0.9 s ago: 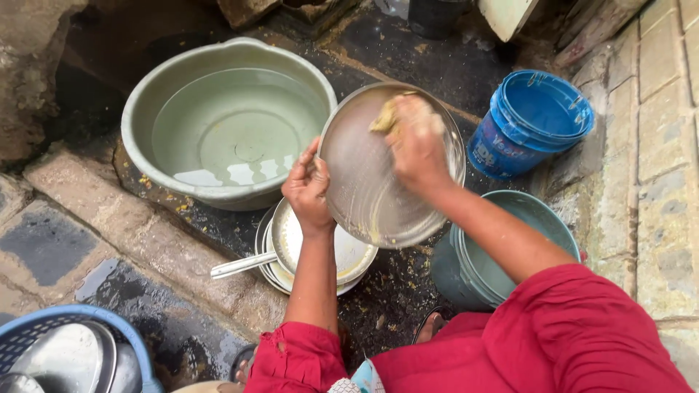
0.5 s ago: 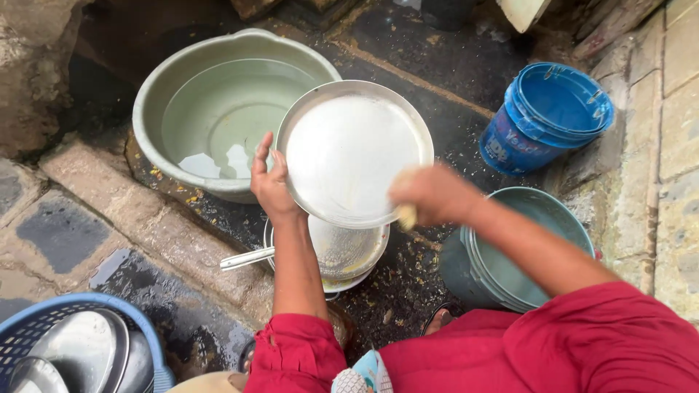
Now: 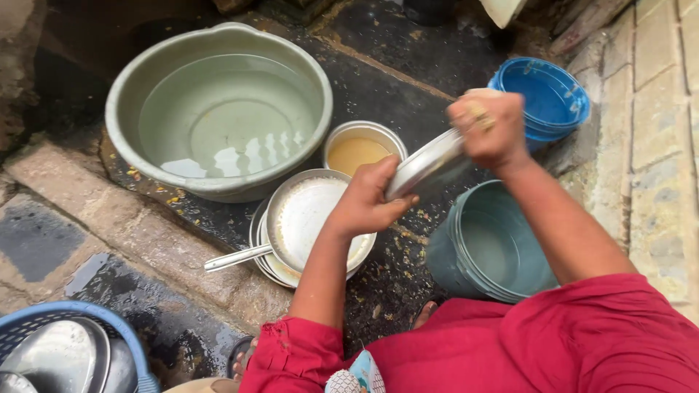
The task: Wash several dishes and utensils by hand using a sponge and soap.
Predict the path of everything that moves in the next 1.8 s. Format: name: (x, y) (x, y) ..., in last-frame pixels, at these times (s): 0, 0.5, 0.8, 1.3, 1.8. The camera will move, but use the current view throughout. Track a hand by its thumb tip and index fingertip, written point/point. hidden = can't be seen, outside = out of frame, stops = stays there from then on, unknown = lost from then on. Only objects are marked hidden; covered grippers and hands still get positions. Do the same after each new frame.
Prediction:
round steel plate: (437, 155) (426, 179) (426, 184) (397, 170) (390, 155)
yellow sponge: (476, 114) (492, 107) (462, 106) (424, 98) (403, 94)
left hand: (413, 200)/(401, 179) (397, 197)/(392, 160) (405, 199)/(400, 174) (367, 178)/(360, 146) (355, 183)/(353, 148)
right hand: (446, 116)/(450, 126) (476, 109)/(470, 127) (448, 117)/(443, 125) (413, 108)/(418, 88) (396, 118)/(398, 80)

